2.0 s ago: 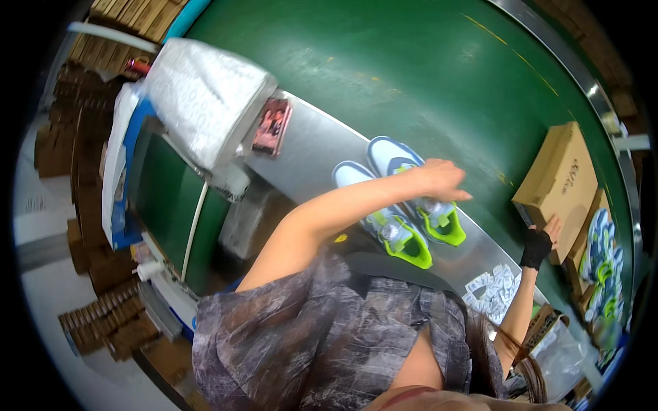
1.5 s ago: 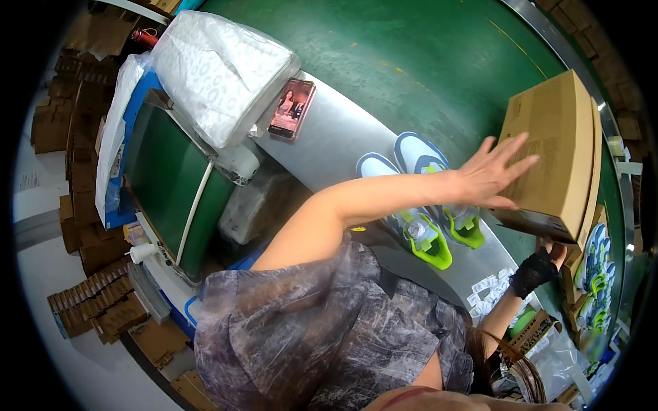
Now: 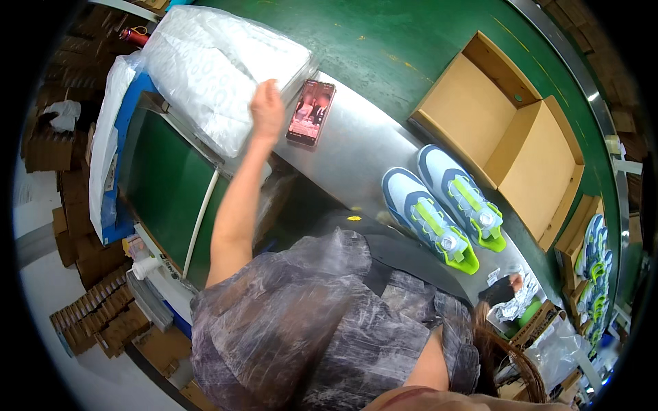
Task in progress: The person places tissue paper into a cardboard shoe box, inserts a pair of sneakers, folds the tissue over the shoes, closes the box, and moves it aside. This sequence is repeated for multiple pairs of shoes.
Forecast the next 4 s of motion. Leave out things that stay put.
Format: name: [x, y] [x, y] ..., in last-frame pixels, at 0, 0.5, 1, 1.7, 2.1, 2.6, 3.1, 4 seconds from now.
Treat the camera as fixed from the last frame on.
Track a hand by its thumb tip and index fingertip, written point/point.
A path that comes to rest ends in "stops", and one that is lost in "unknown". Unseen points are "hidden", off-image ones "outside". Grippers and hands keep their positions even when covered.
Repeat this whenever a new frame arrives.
blue and lime sneaker: [429, 219] [429, 219] [429, 219] [429, 219] [429, 219] [423, 213] [469, 98] hidden
white patterned tissue sheet: [226, 82] [223, 75] [232, 30] [484, 121] [505, 134] [506, 141] [525, 113] [477, 93]
small white desiccant packet: [511, 277] [485, 138] hidden hidden hidden hidden hidden hidden
left hand: [276, 88]/[277, 82] [240, 90]/[238, 93] [190, 0]/outside [446, 93]/[461, 69] [398, 48]/[389, 59] [404, 77]/[401, 78] [429, 51]/[422, 57] [441, 170]/[454, 142]
right hand: [516, 276]/[515, 277] [491, 130]/[501, 137] [465, 112]/[466, 111] [583, 243]/[578, 243] [549, 273]/[545, 280] [439, 258]/[452, 248] [478, 109]/[477, 115] [495, 243]/[482, 241]

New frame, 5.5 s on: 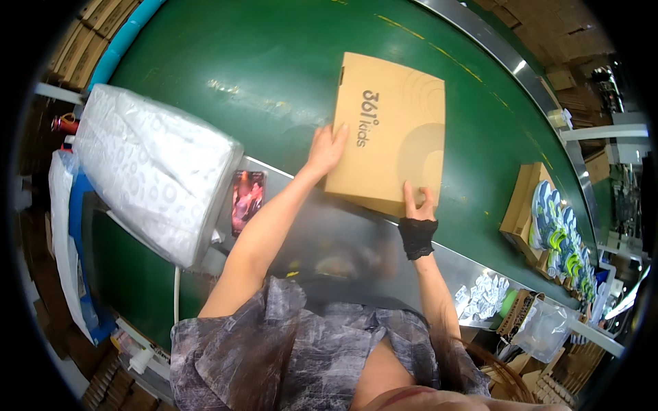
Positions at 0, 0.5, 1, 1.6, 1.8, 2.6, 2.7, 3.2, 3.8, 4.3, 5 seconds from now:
cardboard shoe box: [389, 134] [398, 175] [106, 240] [125, 310] [125, 310] hidden hidden hidden hidden hidden hidden
cardboard shoe box: [524, 206] [524, 206] [524, 206] [524, 206] [524, 206] [524, 206] [524, 206] [524, 204] [496, 219] [434, 186] [434, 186]
blue and lime sneaker: [542, 216] [542, 216] [542, 216] [542, 216] [542, 216] [500, 221] [460, 237] [378, 277] stops
blue and lime sneaker: hidden hidden hidden [558, 228] [558, 228] [527, 221] [491, 224] [394, 248] stops
small white desiccant packet: hidden hidden [409, 252] [408, 254] [388, 242] [341, 221] [365, 200] [410, 218] [469, 208] [383, 192] [383, 192]
left hand: [346, 128]/[338, 126] [332, 165]/[356, 165] [113, 295]/[125, 265] [414, 267]/[414, 261] [395, 248]/[395, 251] [351, 226]/[350, 231] [377, 212]/[376, 214] [416, 220]/[407, 221] [461, 214]/[459, 207] [371, 209]/[369, 200] [174, 183]/[173, 187]
right hand: [419, 213]/[410, 185] [453, 261]/[456, 237] [416, 246]/[409, 241] [421, 264]/[422, 247] [435, 264]/[446, 248] [503, 257]/[518, 247] [474, 275]/[489, 265] [504, 229]/[516, 212] [519, 255]/[521, 246] [453, 286]/[459, 283] [471, 267]/[477, 260]

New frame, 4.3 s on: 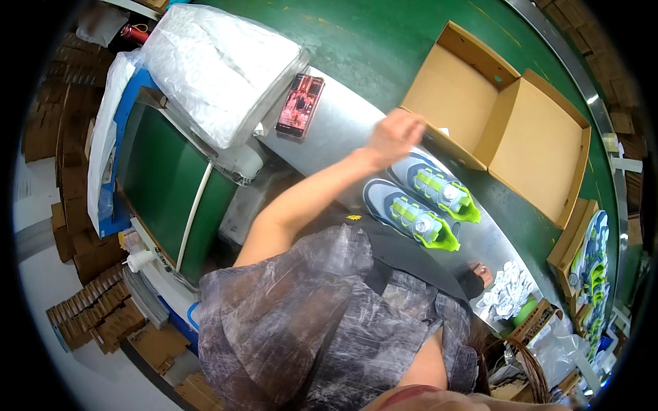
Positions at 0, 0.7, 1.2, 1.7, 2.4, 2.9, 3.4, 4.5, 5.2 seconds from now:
blue and lime sneaker: [411, 214] [411, 214] [411, 214] [411, 214] [411, 214] [410, 213] [593, 173] [564, 138] hidden
white patterned tissue sheet: hidden [215, 70] [201, 69] [488, 29] [498, 108] [508, 126] [516, 53] [469, 42] [497, 41]
small white desiccant packet: hidden [504, 242] [506, 186] [491, 88] hidden hidden hidden hidden hidden
left hand: [419, 128]/[418, 120] [231, 84]/[229, 89] [155, 55]/[159, 58] [494, 10]/[493, 0] [380, 38]/[353, 31] [415, 86]/[410, 84] [360, 32]/[355, 32] [325, 23]/[312, 40] [463, 49]/[463, 49]
right hand: [480, 267]/[487, 267] [507, 236]/[514, 232] [466, 124]/[464, 124] [502, 80]/[499, 71] [547, 271]/[542, 271] [425, 242]/[433, 242] [590, 231]/[581, 204] [580, 179]/[575, 174] [441, 104]/[452, 87]

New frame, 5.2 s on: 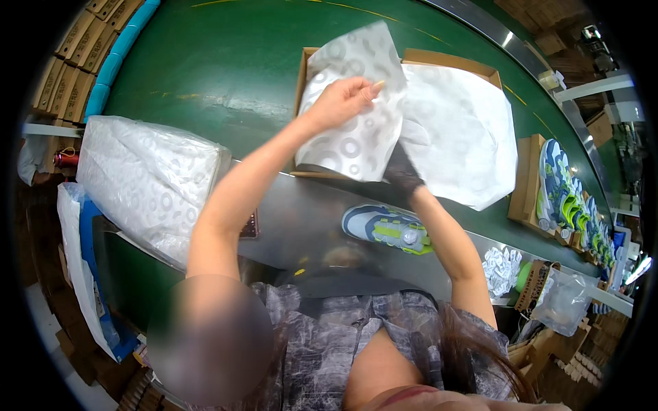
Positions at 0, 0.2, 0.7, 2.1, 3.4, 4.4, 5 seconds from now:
cardboard shoe box: [399, 113] [399, 113] [399, 113] [404, 126] [418, 115] [421, 117] [375, 115]
blue and lime sneaker: [389, 229] [389, 229] [385, 230] [381, 121] [388, 113] [386, 110] hidden
white patterned tissue sheet: [406, 123] [409, 123] [417, 127] [417, 127] [438, 95] [426, 73] hidden
left hand: [375, 96]/[376, 91] [378, 147]/[372, 121] [377, 248]/[388, 210] [391, 119]/[375, 132] [290, 120]/[301, 118] [279, 134]/[307, 141] [337, 116]/[339, 122]
right hand: [371, 152]/[378, 128] [479, 169]/[484, 161] [434, 235]/[429, 248] [437, 188]/[429, 186] [440, 187]/[447, 186] [439, 192]/[443, 189] [429, 190]/[420, 155]

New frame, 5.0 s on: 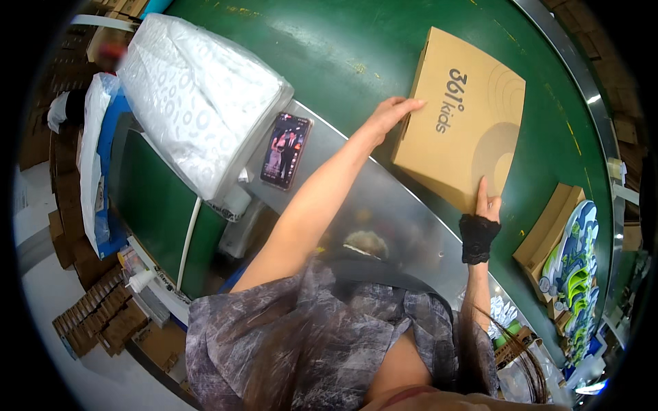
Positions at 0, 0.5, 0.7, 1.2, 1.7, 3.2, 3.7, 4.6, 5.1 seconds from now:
cardboard shoe box: [461, 118] [338, 143] [153, 155] [128, 243] hidden hidden hidden hidden hidden
cardboard shoe box: [545, 231] [545, 231] [545, 231] [545, 231] [545, 231] [547, 220] [540, 205] [507, 191] [507, 191]
white patterned tissue sheet: hidden hidden hidden hidden hidden hidden hidden [197, 95] [177, 97]
small white desiccant packet: hidden hidden [445, 244] [430, 242] [405, 210] [415, 162] [469, 174] [443, 172] [443, 172]
left hand: [421, 100]/[418, 106] [234, 142]/[273, 126] [131, 215]/[139, 185] [407, 260]/[413, 252] [421, 226]/[424, 227] [433, 184]/[424, 183] [485, 209]/[483, 203] [216, 115]/[201, 111] [134, 98]/[139, 100]
right hand: [476, 215]/[484, 178] [456, 266]/[465, 253] [440, 255]/[449, 238] [436, 261]/[445, 244] [487, 266]/[513, 263] [506, 250]/[532, 244] [528, 293]/[543, 289] [449, 270]/[450, 276] [475, 287]/[483, 286]

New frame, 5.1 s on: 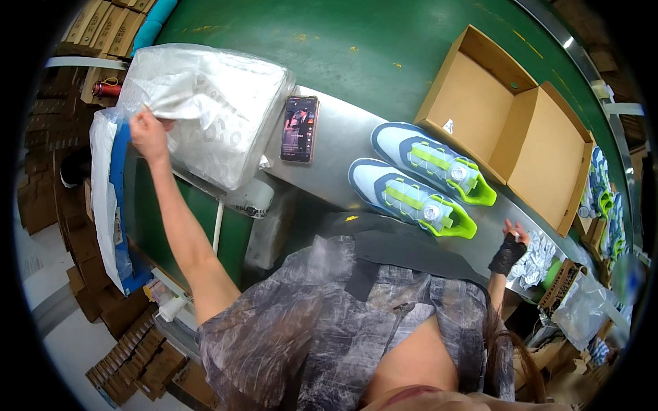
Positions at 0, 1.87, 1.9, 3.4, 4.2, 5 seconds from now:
blue and lime sneaker: [411, 198] [408, 195] [403, 187] hidden hidden hidden
white patterned tissue sheet: [190, 103] [517, 121] [514, 116] [502, 97] [481, 80] [463, 79]
left hand: [149, 108]/[153, 112] [403, 33]/[396, 33] [400, 29]/[392, 29] [424, 108]/[427, 60] [418, 79]/[408, 38] [435, 174]/[438, 147]
right hand: [511, 227]/[518, 225] [437, 221]/[444, 202] [443, 218]/[451, 198] [497, 149]/[508, 131] [506, 170]/[521, 150] [483, 217]/[479, 218]

